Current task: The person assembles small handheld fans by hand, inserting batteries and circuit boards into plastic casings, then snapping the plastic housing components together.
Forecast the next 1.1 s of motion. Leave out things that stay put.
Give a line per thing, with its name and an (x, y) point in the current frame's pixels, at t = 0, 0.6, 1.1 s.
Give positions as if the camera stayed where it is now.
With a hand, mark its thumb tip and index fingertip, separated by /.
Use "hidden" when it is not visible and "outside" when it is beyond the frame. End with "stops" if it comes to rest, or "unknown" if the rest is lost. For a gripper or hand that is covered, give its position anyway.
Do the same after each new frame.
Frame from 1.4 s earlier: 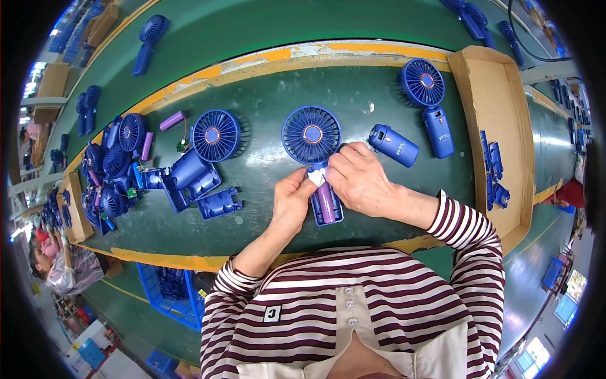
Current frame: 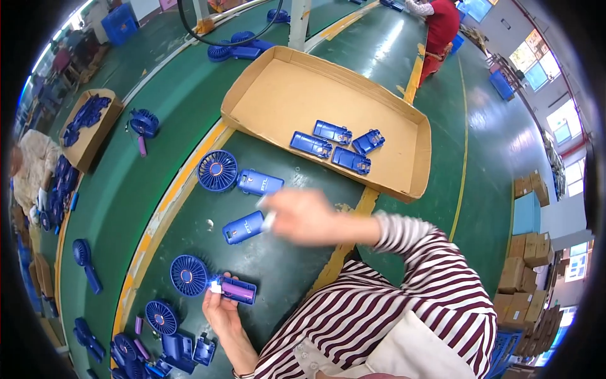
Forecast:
blue plastic handle cover: (332, 133) (325, 121) (249, 269)
right hand: (277, 220)/(270, 202) (336, 123)/(324, 112) (271, 250)/(247, 257)

